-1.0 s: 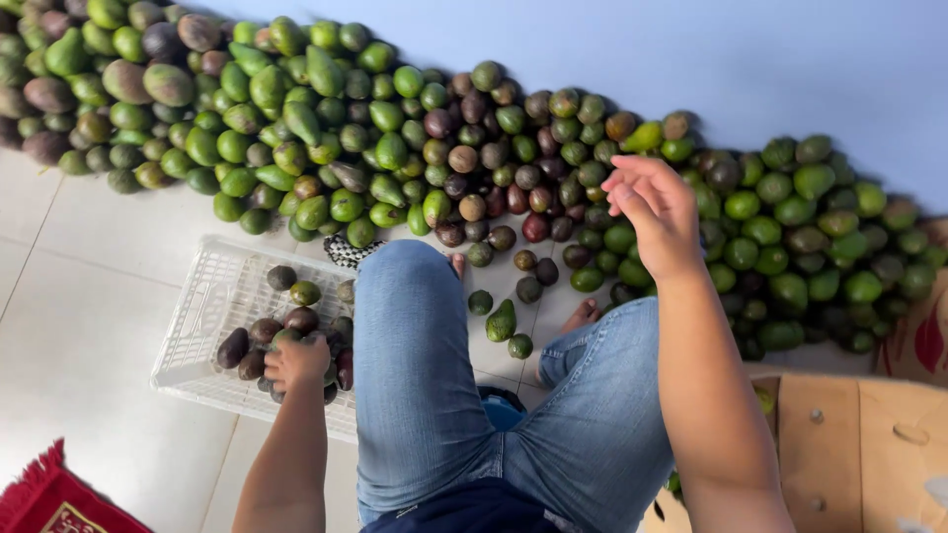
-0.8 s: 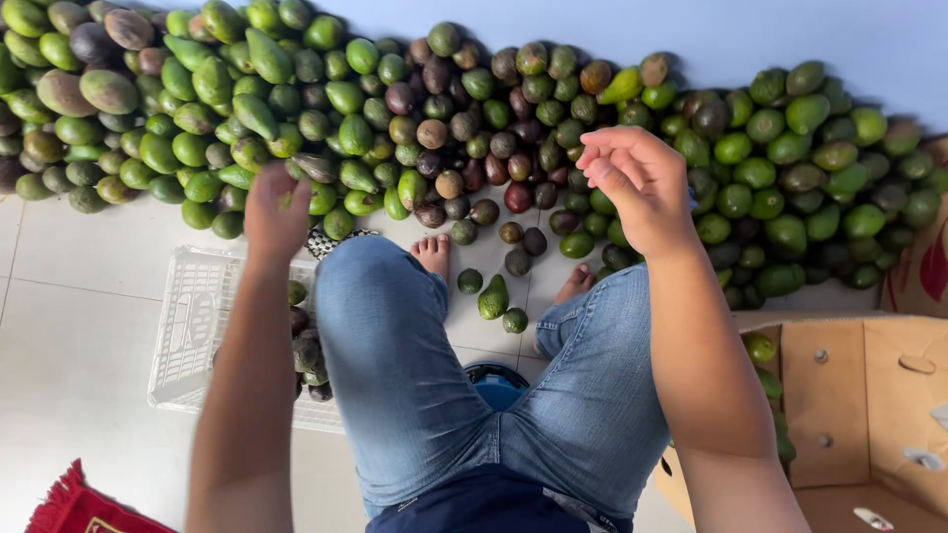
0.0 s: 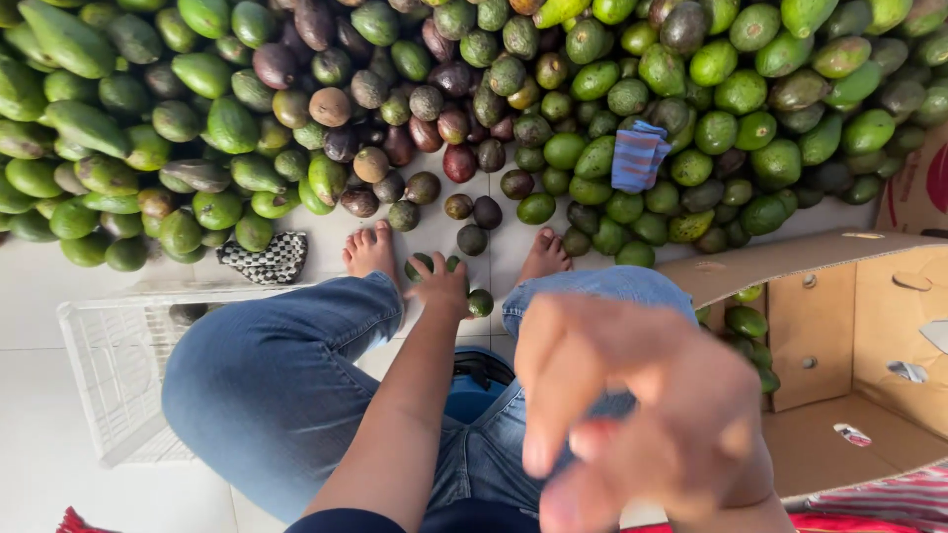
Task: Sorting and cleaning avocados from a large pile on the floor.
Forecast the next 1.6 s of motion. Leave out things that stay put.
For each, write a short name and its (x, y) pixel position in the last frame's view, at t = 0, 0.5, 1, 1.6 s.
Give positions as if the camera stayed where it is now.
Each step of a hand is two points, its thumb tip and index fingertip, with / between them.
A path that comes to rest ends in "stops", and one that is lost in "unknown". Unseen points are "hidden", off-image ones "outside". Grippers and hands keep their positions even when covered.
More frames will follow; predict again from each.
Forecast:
elongated green avocado: (453, 272) (445, 296) (450, 279) (432, 107)
small round dark green avocado: (419, 268) (407, 278) (401, 210) (389, 97)
left hand: (475, 317)/(462, 264) (434, 323)/(452, 276) (449, 309)/(452, 258) (459, 134)/(412, 85)
right hand: (599, 440)/(587, 497) (594, 449)/(614, 476) (688, 400)/(670, 438) (662, 175)/(686, 97)

